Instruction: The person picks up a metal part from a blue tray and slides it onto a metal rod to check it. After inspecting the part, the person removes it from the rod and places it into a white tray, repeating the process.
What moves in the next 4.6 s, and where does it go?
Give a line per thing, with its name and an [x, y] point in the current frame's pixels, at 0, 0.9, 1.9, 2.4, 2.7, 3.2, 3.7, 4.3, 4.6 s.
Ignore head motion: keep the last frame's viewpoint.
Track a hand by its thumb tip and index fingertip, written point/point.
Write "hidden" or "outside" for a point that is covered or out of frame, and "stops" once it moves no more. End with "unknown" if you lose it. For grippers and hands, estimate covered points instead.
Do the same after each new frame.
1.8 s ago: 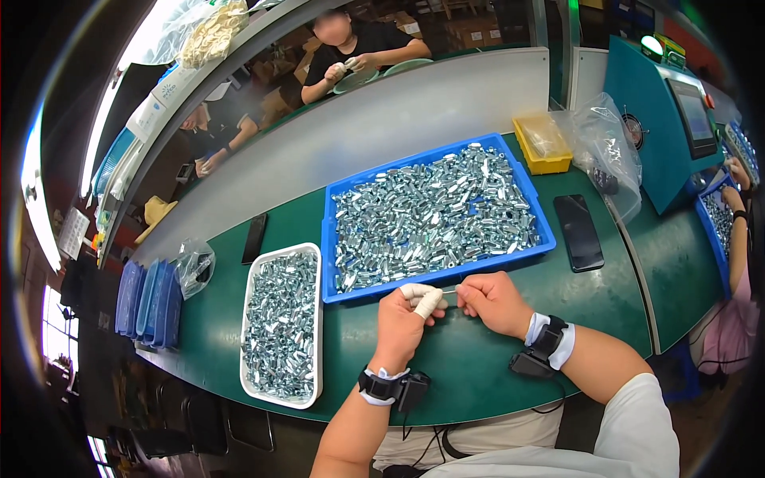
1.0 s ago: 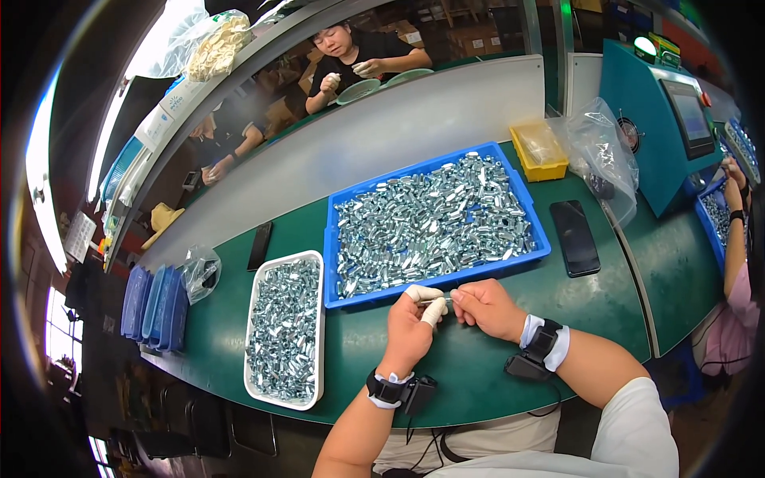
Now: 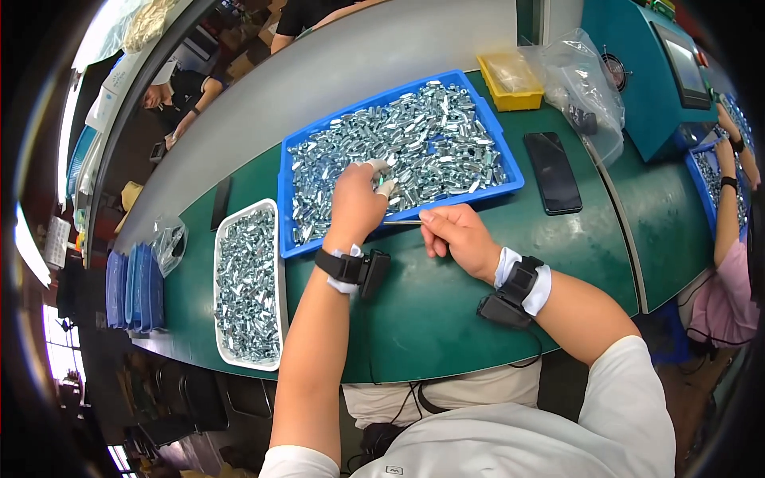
thin metal rod: [404, 222] [399, 231] [400, 245] [390, 253] [397, 248] [400, 234] [399, 231] [402, 232] [405, 237]
small silver metal part: hidden [378, 234] [406, 239] [399, 254] [401, 249] hidden hidden hidden hidden
small silver metal part: hidden hidden hidden hidden hidden hidden hidden [360, 214] [380, 229]
left hand: [390, 184]/[384, 167] [374, 229]/[371, 219] [408, 246]/[400, 250] [396, 255]/[389, 247] [395, 248]/[390, 245] [257, 238]/[256, 235] [351, 173]/[343, 166] [361, 218]/[363, 209] [380, 229]/[376, 225]
right hand: [425, 211]/[430, 243] [420, 225]/[430, 252] [411, 235]/[423, 261] [408, 244]/[423, 268] [411, 243]/[424, 264] [420, 229]/[427, 255] [420, 225]/[426, 252] [422, 225]/[428, 251] [420, 231]/[428, 256]

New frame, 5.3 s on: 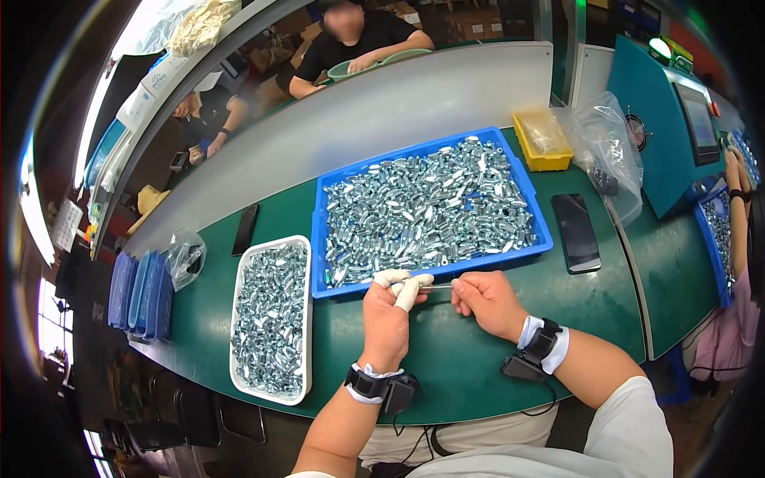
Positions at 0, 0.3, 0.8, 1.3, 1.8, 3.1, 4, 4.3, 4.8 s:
thin metal rod: [439, 287] [438, 293] [441, 296] [441, 284] [446, 264] [437, 305] [438, 278] stops
small silver metal part: [424, 287] [429, 293] [454, 291] [401, 283] hidden hidden hidden hidden hidden
left hand: [412, 281]/[410, 275] [427, 288]/[423, 292] [451, 294]/[445, 294] [393, 280]/[395, 284] [388, 249]/[383, 237] [445, 304]/[441, 303] [395, 259]/[383, 236] [427, 239]/[429, 221] [380, 266]/[382, 257]
right hand: [456, 283]/[457, 305] [453, 288]/[454, 306] [454, 285]/[461, 310] [458, 277]/[460, 303] [466, 263]/[464, 286] [452, 295]/[461, 316] [457, 275]/[460, 300] stops

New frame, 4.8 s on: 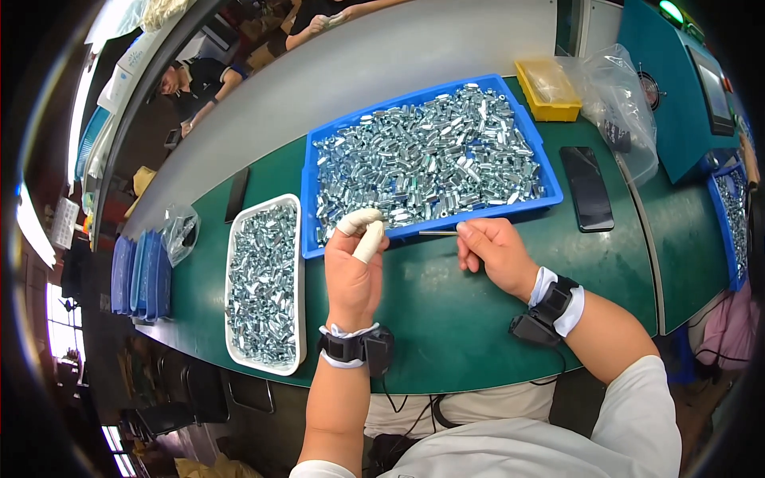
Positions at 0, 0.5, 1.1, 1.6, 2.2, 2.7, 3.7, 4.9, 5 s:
thin metal rod: [439, 233] [441, 246] [436, 266] [435, 252] [428, 253] [431, 243] [441, 244] [439, 252] [438, 254]
small silver metal part: [379, 221] [421, 246] [446, 261] [442, 252] [366, 249] hidden hidden hidden hidden
small silver metal part: hidden hidden hidden hidden hidden hidden [418, 242] [448, 250] [448, 252]
left hand: [374, 222]/[376, 212] [418, 253]/[428, 236] [448, 265]/[444, 242] [441, 255]/[436, 242] [355, 247]/[357, 250] [378, 207]/[375, 191] [415, 246]/[414, 236] [450, 255]/[443, 247] [444, 253]/[438, 245]
right hand: [462, 227]/[464, 258] [463, 240]/[468, 269] [452, 259]/[462, 280] [455, 245]/[462, 272] [448, 250]/[456, 273] [453, 241]/[460, 267] [464, 238]/[466, 265] [459, 243]/[466, 272] [458, 242]/[465, 271]

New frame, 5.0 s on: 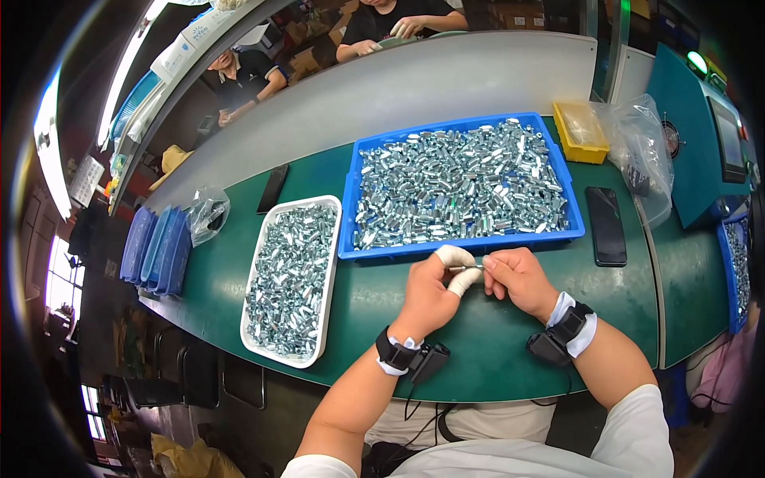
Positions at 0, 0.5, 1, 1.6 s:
left hand: [473, 267]/[468, 259] [464, 269]/[459, 273] [322, 246]/[323, 244] [381, 193]/[374, 187]

